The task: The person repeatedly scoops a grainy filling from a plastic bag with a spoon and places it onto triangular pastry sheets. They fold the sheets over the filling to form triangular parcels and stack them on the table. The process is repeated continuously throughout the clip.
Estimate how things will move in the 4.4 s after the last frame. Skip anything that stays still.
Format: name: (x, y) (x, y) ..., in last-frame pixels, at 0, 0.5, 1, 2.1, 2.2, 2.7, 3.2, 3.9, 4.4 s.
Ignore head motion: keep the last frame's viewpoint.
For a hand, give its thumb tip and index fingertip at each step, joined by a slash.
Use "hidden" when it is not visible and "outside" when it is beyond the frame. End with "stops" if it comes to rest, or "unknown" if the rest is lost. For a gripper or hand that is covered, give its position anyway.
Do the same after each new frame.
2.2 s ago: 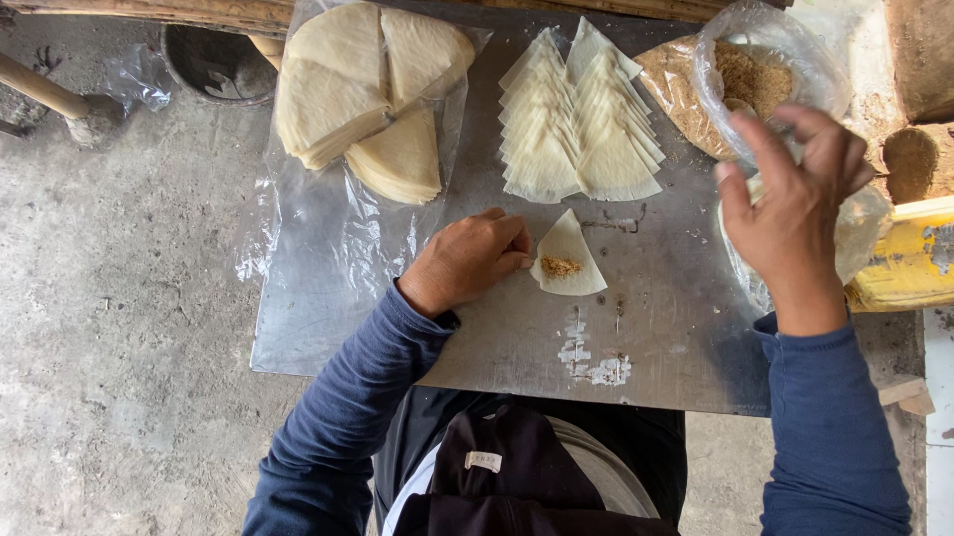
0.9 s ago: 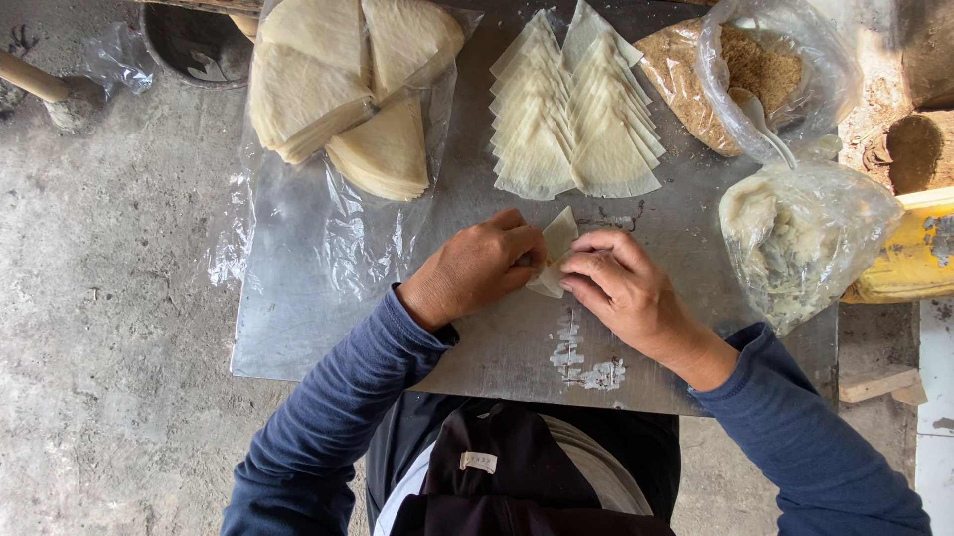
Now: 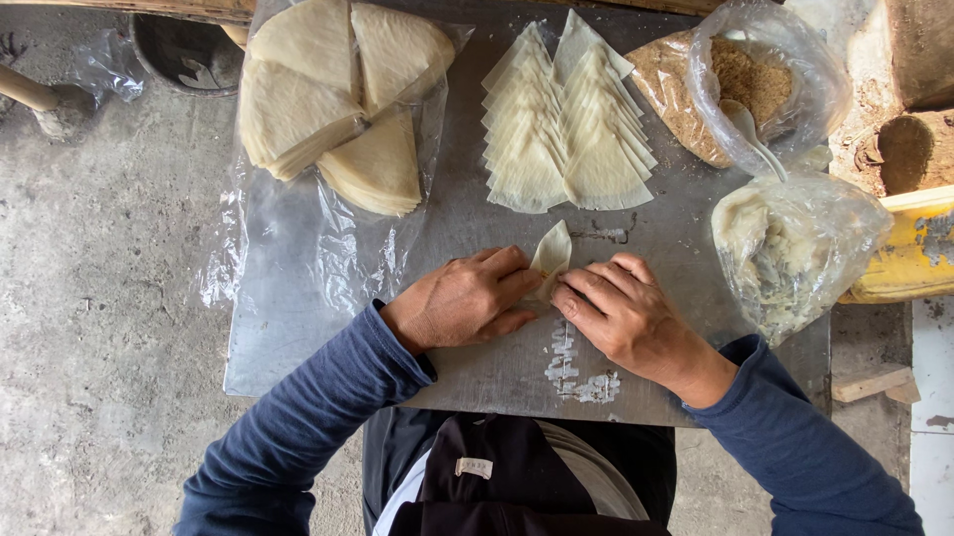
left hand: (527, 321)/(533, 280) (529, 323)/(528, 282) (535, 324)/(532, 281) (534, 276)/(535, 261) (536, 298)/(535, 279) (540, 273)/(527, 260) (537, 268)/(529, 252) (534, 263)/(529, 247) (537, 254)/(530, 237)
right hand: (566, 305)/(557, 290) (565, 303)/(558, 286) (562, 297)/(555, 282) (556, 306)/(557, 286) (551, 298)/(556, 284) (554, 286)/(561, 276) (558, 281)/(559, 265) (557, 263)/(555, 243) (561, 258)/(559, 236)

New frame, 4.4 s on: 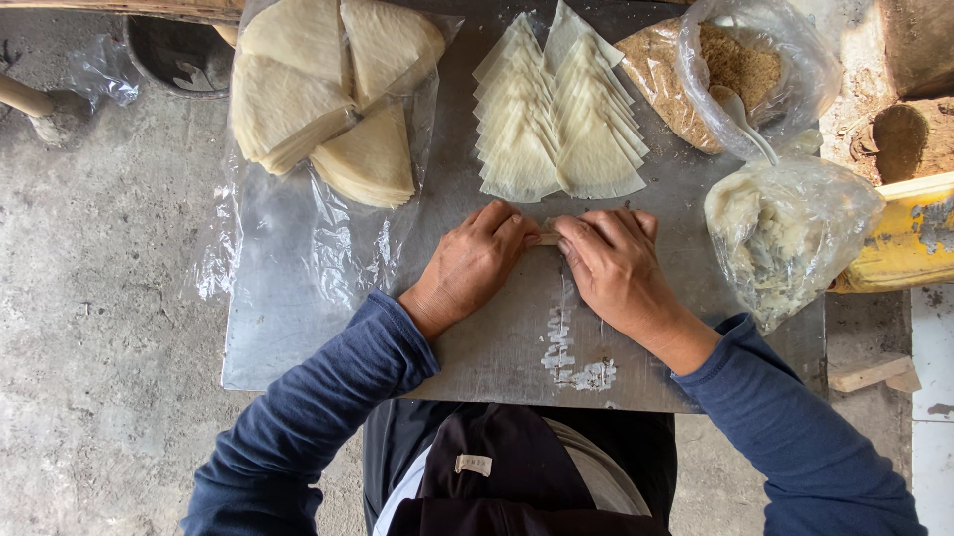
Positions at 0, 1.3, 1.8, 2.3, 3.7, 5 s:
triangular pastry sheet: (546, 235) (573, 269) hidden hidden (551, 239) (559, 252)
left hand: (535, 244)/(527, 228) (504, 205)/(501, 190) (491, 196)/(477, 185) (494, 200)/(484, 185) (518, 240)/(516, 230) (524, 260)/(516, 236)
right hand: (559, 248)/(557, 226) (590, 283)/(591, 268) (561, 383)/(559, 372) (597, 471)/(591, 454) (540, 287)/(530, 270) (775, 133)/(772, 137)

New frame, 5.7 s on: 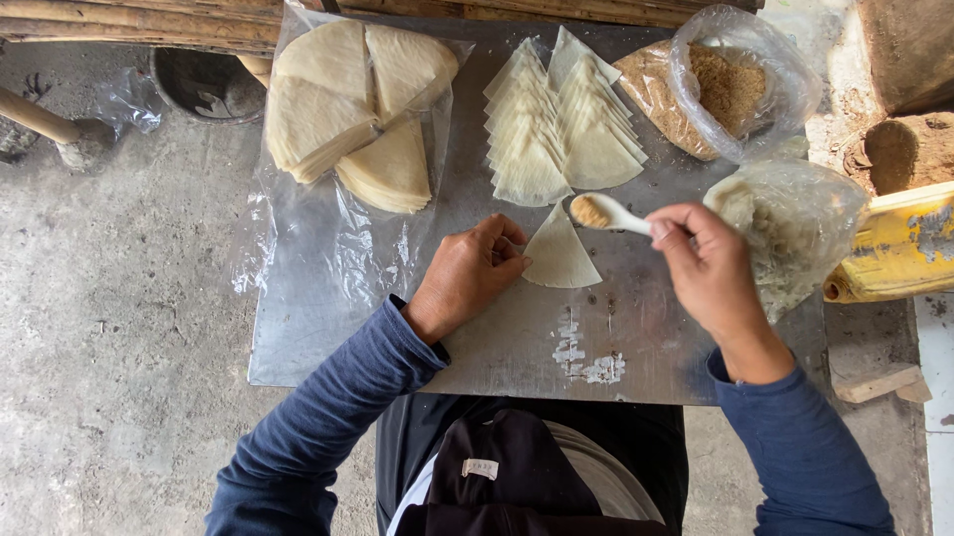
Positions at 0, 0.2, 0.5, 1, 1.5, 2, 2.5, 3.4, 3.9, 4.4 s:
white plastic spoon: (620, 217) (581, 252) (579, 251) (579, 250) (581, 250) (745, 125) (732, 138) stops
triangular pastry sheet: (560, 255) (558, 255) (557, 254) (558, 253) (558, 253) (558, 254) (557, 255) (549, 247) stops
left hand: (525, 263)/(516, 241) (522, 264)/(515, 240) (520, 262)/(515, 239) (520, 262)/(514, 240) (518, 263)/(514, 242) (522, 261)/(518, 242) (524, 260)/(522, 243) (534, 270)/(529, 258) (532, 279)/(534, 262) (535, 279)/(537, 255)
right hand: (659, 227)/(651, 222) (621, 254)/(620, 252) (610, 260)/(608, 252) (610, 260)/(607, 250) (615, 256)/(614, 251) (797, 162)/(784, 167) (628, 255)/(622, 221) (576, 265)/(561, 254) (558, 285)/(556, 268) (560, 293)/(557, 267)

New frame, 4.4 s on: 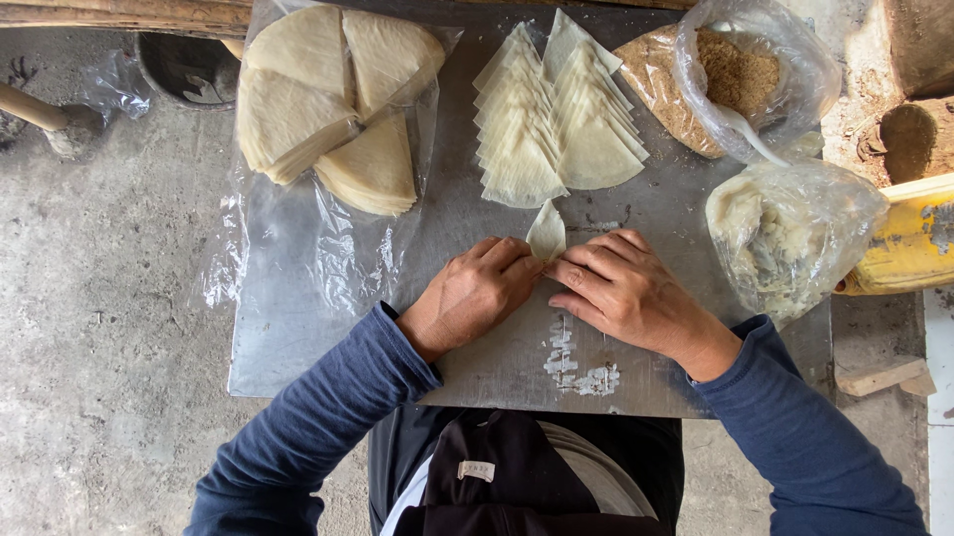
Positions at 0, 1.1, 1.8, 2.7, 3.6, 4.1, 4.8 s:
left hand: (533, 284)/(535, 260) (538, 272)/(532, 257) (543, 277)/(531, 262) (538, 264)/(530, 252) (531, 247)/(525, 235) (533, 248)/(527, 234) (530, 244)/(532, 203)
right hand: (560, 299)/(557, 272) (557, 293)/(555, 274) (557, 277)/(563, 266) (553, 276)/(556, 256) (564, 256)/(563, 237) (562, 255)/(558, 232) (548, 258)/(555, 207)

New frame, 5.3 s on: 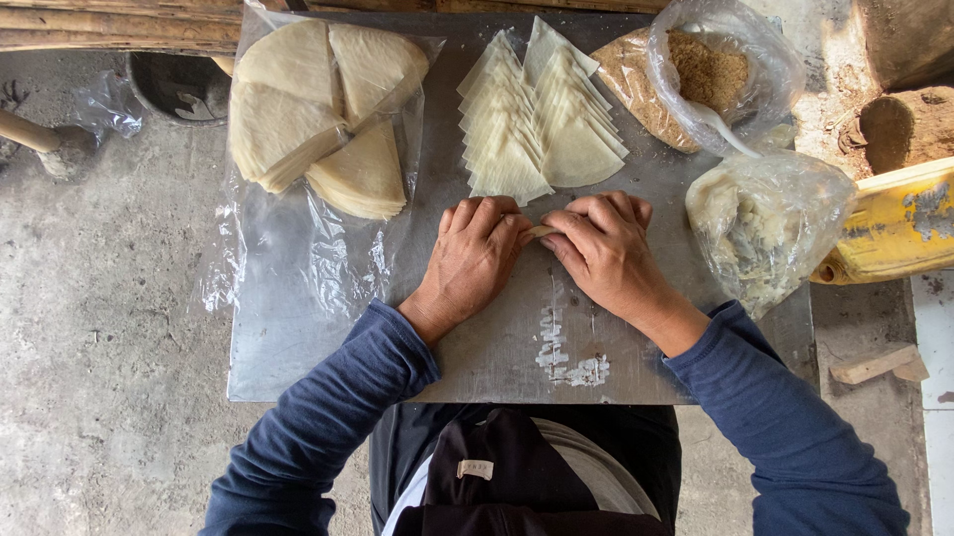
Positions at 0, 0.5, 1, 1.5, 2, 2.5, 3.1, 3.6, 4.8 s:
triangular pastry sheet: (538, 232) (581, 456) hidden hidden hidden hidden hidden hidden hidden
left hand: (529, 240)/(524, 224) (512, 224)/(514, 202) (513, 230)/(510, 214) (522, 235)/(518, 219) (520, 237)/(516, 224) stops
right hand: (545, 242)/(548, 220) (598, 463)/(583, 440) (561, 362)/(566, 366) (542, 350)/(552, 354) (577, 350)/(586, 355) (551, 354)/(560, 359) (541, 350)/(552, 355) stops

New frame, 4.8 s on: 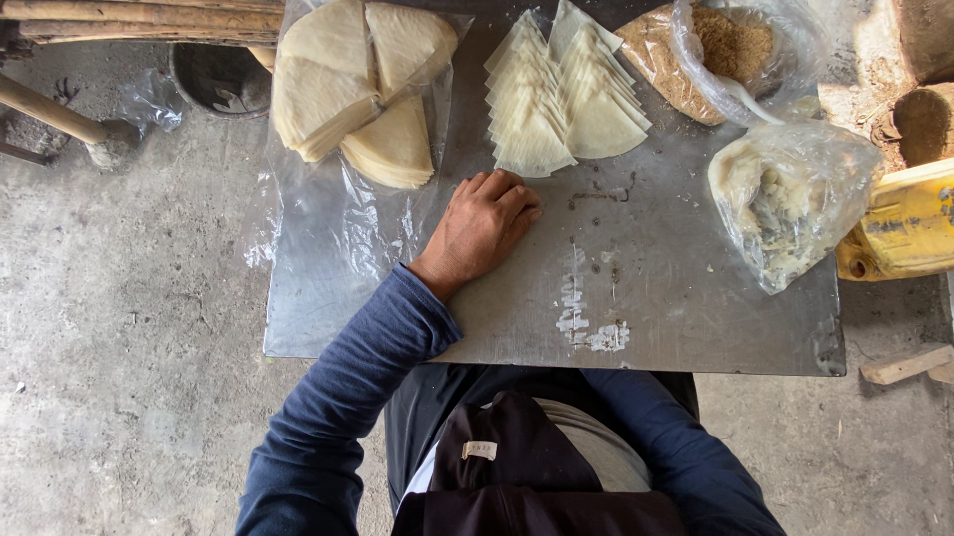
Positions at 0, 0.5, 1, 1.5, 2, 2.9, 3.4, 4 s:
white plastic spoon: (750, 106) (750, 106) (750, 106) (750, 106) (750, 106) (750, 106) (750, 106) (774, 81)
triangular pastry sheet: hidden hidden (536, 154) (531, 154) (550, 129) (547, 222) (551, 233) (551, 237)
left hand: (535, 215)/(533, 203) (515, 191)/(506, 175) (515, 175)/(500, 161) (514, 164)/(497, 162) (515, 170)/(508, 163) (533, 210)/(518, 195) (523, 238)/(516, 213) (521, 242)/(512, 222)
right hand: (554, 332)/(566, 339) (597, 436)/(575, 403) (596, 200)/(593, 171) (528, 197)/(538, 167) (568, 111)/(572, 113) (556, 268)/(542, 246) (621, 184)/(630, 162) (780, 115)/(786, 101)

